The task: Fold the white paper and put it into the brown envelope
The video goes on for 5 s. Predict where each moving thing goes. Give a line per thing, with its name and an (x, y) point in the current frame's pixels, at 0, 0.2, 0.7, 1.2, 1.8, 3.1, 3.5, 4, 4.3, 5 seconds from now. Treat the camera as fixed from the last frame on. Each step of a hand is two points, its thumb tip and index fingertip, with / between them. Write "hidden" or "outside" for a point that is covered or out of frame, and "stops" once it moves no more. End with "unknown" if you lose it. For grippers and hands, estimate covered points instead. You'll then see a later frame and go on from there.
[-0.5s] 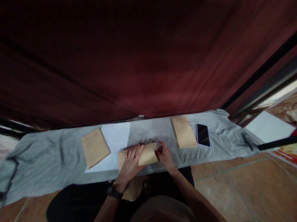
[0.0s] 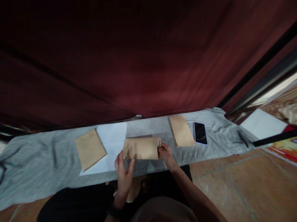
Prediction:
left hand: (132, 160)/(122, 152) (139, 160)/(140, 158) (147, 153)/(145, 150) (148, 151)/(145, 149) (143, 149)/(140, 146) (152, 146)/(153, 138) (153, 158)/(155, 148) (150, 169)/(152, 157) (150, 168)/(152, 158) (149, 166)/(152, 158)

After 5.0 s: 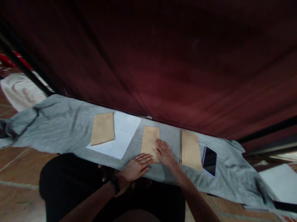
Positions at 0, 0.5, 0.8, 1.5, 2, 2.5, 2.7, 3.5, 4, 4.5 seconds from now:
left hand: (149, 169)/(155, 162) (150, 165)/(155, 159) (156, 150)/(159, 143) (156, 150)/(159, 142) (147, 166)/(150, 158) (145, 160)/(148, 158) (145, 160)/(148, 158) (143, 161)/(148, 158) (143, 164)/(148, 161) (144, 165)/(148, 161)
right hand: (157, 151)/(155, 142) (155, 172)/(153, 159) (155, 171)/(152, 160) (155, 171)/(153, 160) (157, 166)/(154, 161) (158, 161)/(155, 160) (158, 160)/(156, 160) (153, 171)/(151, 161) (159, 171)/(157, 161) (159, 170)/(157, 161)

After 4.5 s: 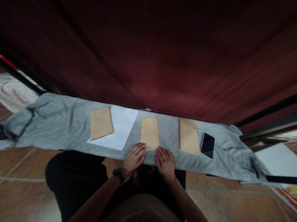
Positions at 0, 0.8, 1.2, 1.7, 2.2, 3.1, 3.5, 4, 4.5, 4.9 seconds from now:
left hand: (143, 153)/(148, 150) (143, 153)/(148, 149) (148, 158)/(153, 149) (142, 157)/(145, 150) (143, 147)/(142, 139) (152, 147)/(150, 141) (142, 149)/(143, 142) (154, 135)/(155, 128) (155, 126)/(157, 122) (157, 134)/(159, 127)
right hand: (158, 157)/(156, 149) (158, 157)/(156, 149) (152, 157)/(150, 149) (157, 158)/(156, 149) (158, 158)/(155, 150) (155, 150)/(150, 152) (156, 156)/(153, 150) stops

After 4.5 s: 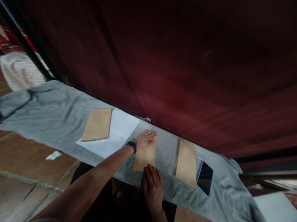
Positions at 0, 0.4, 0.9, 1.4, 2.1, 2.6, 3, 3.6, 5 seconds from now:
left hand: (154, 142)/(157, 137) (154, 151)/(158, 144) (151, 163)/(157, 155) (146, 182)/(154, 170) (143, 189)/(151, 175) (143, 189)/(152, 175) (143, 189)/(152, 175) (144, 187)/(151, 174) (146, 185)/(152, 175)
right hand: (147, 180)/(145, 169) (147, 180)/(145, 169) (147, 181)/(146, 170) (151, 182)/(146, 175) (150, 165)/(149, 154) (152, 148)/(152, 139) (152, 149)/(152, 141) (144, 163)/(140, 154) (151, 167)/(152, 156)

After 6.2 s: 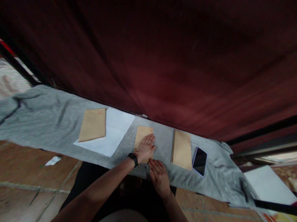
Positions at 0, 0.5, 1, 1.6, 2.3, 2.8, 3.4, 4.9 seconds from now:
brown envelope: (143, 144) (143, 144) (143, 144) (143, 144) (143, 144) (143, 144) (144, 136) (147, 145)
left hand: (155, 147)/(155, 138) (152, 143)/(151, 133) (143, 151)/(142, 140) (146, 175)/(149, 163) (140, 176)/(142, 162) (135, 170)/(138, 161) (142, 155)/(144, 154) (139, 172)/(145, 159)
right hand: (152, 171)/(148, 162) (152, 171)/(148, 163) (151, 170)/(148, 162) (152, 171)/(149, 161) (144, 173)/(143, 163) (153, 170)/(152, 160) (153, 162)/(151, 155) (141, 174)/(143, 161)

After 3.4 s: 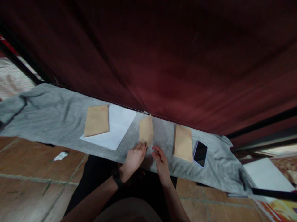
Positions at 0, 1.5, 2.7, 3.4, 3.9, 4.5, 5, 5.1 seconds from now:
brown envelope: (146, 131) (149, 139) stops
left hand: (145, 148)/(146, 147) (143, 163)/(148, 152) (155, 147)/(157, 139) (156, 136)/(159, 130) (155, 147)/(158, 139) (149, 166)/(152, 153) (145, 167)/(148, 154) (144, 167)/(147, 154)
right hand: (155, 154)/(154, 148) (144, 165)/(146, 153) (152, 166)/(152, 155) (152, 165)/(151, 156) (152, 166)/(152, 156) (152, 166)/(152, 156) (148, 166)/(147, 156) (149, 167)/(148, 156)

